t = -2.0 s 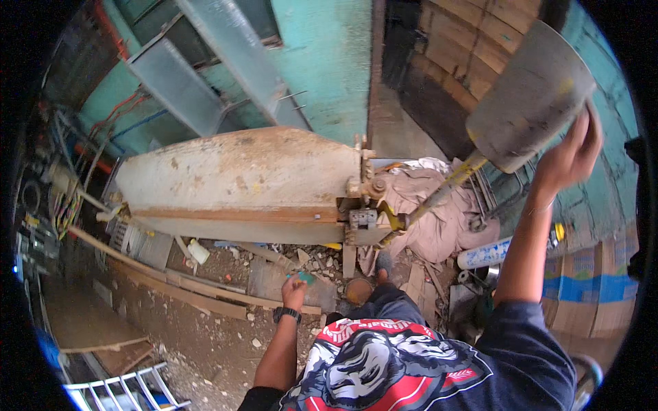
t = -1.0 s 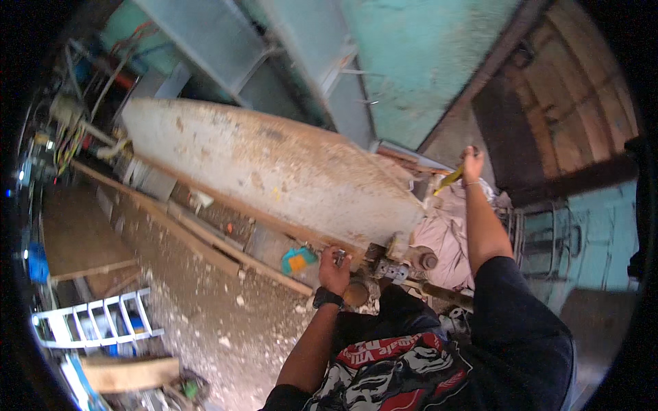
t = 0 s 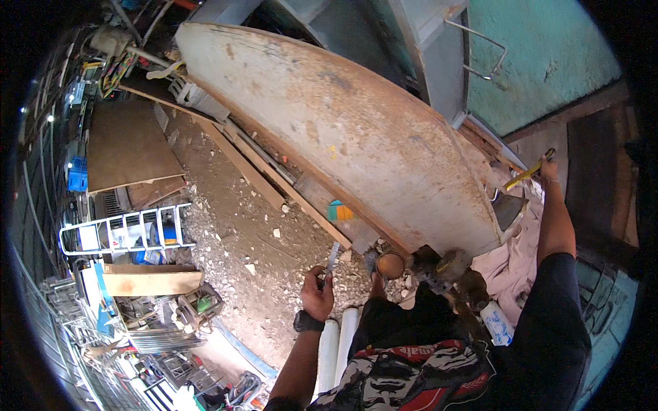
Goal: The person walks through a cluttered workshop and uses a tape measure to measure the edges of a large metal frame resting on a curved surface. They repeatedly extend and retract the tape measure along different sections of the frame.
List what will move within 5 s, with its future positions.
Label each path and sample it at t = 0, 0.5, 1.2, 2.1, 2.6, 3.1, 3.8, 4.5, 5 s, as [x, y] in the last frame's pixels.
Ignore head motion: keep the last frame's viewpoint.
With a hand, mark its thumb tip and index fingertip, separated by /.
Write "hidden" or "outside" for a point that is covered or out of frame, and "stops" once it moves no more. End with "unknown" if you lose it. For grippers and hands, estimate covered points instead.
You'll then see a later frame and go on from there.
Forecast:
small bent metal strip: [333, 256] [328, 296] [339, 298] [375, 228] [374, 231] [379, 232] stops
left hand: [331, 275]/[324, 267] [322, 303]/[335, 297] [342, 298]/[349, 294] [372, 238]/[370, 235] [371, 239]/[371, 236] [379, 237]/[379, 237] stops
right hand: [540, 154]/[541, 159] [532, 200]/[520, 170] [359, 280]/[358, 276] [547, 162]/[545, 172] [542, 157]/[542, 164] [539, 155]/[539, 161] stops

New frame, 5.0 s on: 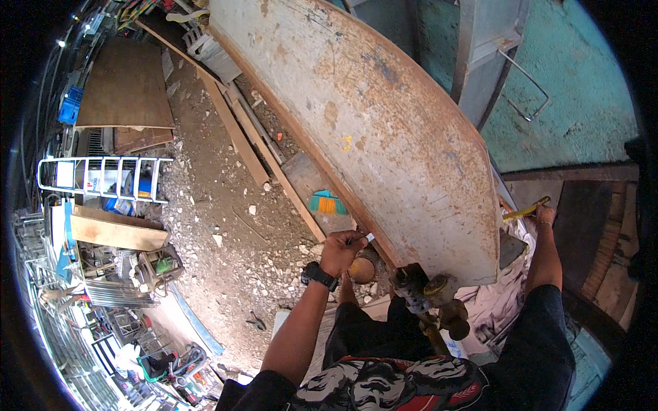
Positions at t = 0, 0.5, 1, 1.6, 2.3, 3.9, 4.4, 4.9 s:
yellow clamp lever: [524, 211] [527, 212] [526, 214] [530, 221] [479, 317] [424, 342] stops
left hand: [365, 242]/[365, 240] [365, 243]/[365, 240] [365, 243]/[366, 240] [354, 235]/[356, 230] [276, 276]/[280, 275] [316, 274]/[319, 273] [310, 286]/[311, 286] [321, 290]/[322, 287]
right hand: [538, 202]/[536, 207] [539, 204]/[539, 208] [540, 207]/[542, 212] [547, 214]/[549, 219] [509, 330]/[504, 303] unknown

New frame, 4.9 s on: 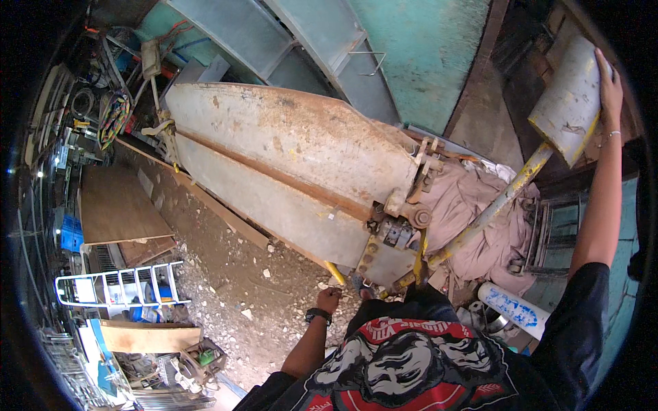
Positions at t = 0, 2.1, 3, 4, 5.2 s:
yellow clamp lever: [421, 257] [421, 257] [434, 241] [480, 152] [471, 152]
gray counterweight on yellow bending arm: [568, 101] [632, 256] [607, 304] stops
left hand: [340, 292]/[340, 290] [312, 260]/[314, 260] [343, 207]/[336, 221] [345, 214]/[345, 218] [342, 218]/[342, 223]

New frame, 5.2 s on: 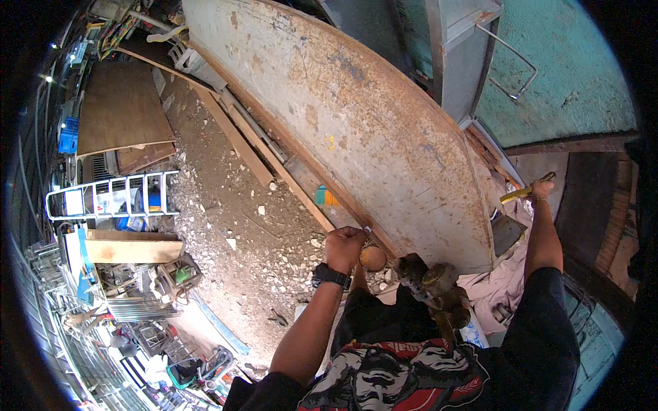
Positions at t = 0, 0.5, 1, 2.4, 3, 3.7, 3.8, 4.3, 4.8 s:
yellow clamp lever: [523, 191] [522, 191] [519, 190] [518, 189] [526, 194] [531, 228] [513, 239] [474, 313] [431, 332]
left hand: [366, 233]/[364, 237] [365, 233]/[364, 237] [366, 231]/[364, 237] [366, 232]/[363, 238] [367, 225]/[365, 235] [341, 240]/[348, 238] [341, 242]/[345, 240] [334, 262]/[338, 256] [308, 275]/[311, 273]
right hand: [534, 181]/[543, 181] [535, 179]/[543, 181] [532, 179]/[540, 179] [532, 178]/[535, 180] [539, 184]/[548, 185] [553, 222]/[554, 225] [549, 241]/[550, 240] [483, 312]/[485, 297] [448, 344]/[456, 326]

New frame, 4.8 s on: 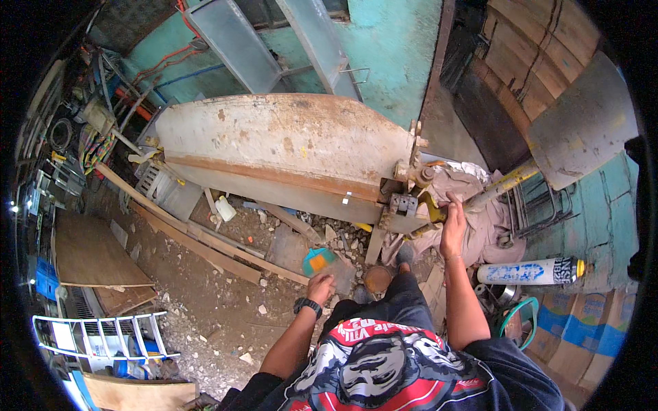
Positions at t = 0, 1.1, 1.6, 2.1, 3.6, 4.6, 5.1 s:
gray counterweight on yellow bending arm: [582, 123] [577, 129] [533, 98] [502, 82] [486, 88] [510, 77] [558, 90]
left hand: [332, 275]/[334, 276] [349, 280]/[349, 279] [352, 293]/[350, 294] [358, 306]/[357, 307] [367, 339]/[364, 341] [341, 272]/[338, 270] [333, 209]/[334, 208]

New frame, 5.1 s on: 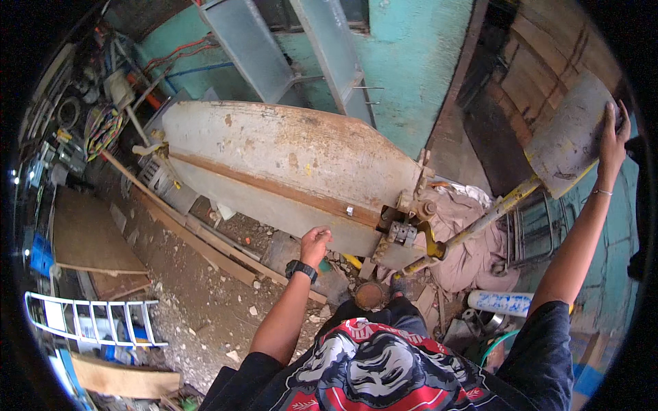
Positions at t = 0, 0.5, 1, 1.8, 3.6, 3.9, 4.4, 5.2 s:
small bent metal strip: [350, 211] [350, 211] [342, 210] [345, 214] [346, 252] [353, 281] [394, 247] [399, 226]
small flat metal strip: hidden hidden hidden hidden [335, 283] [337, 305] [331, 307] [324, 311]
yellow clamp lever: [431, 240] [431, 240] [431, 240] [438, 176] hidden [443, 249] stops
gray counterweight on yellow bending arm: [571, 136] [599, 206] [590, 182] [586, 189] stops
left hand: [328, 232]/[329, 230] [333, 210]/[335, 210] [336, 206]/[337, 209] [348, 214]/[346, 219] [322, 252]/[331, 256] [334, 273]/[344, 280] [326, 278]/[337, 281] [319, 283]/[329, 286]

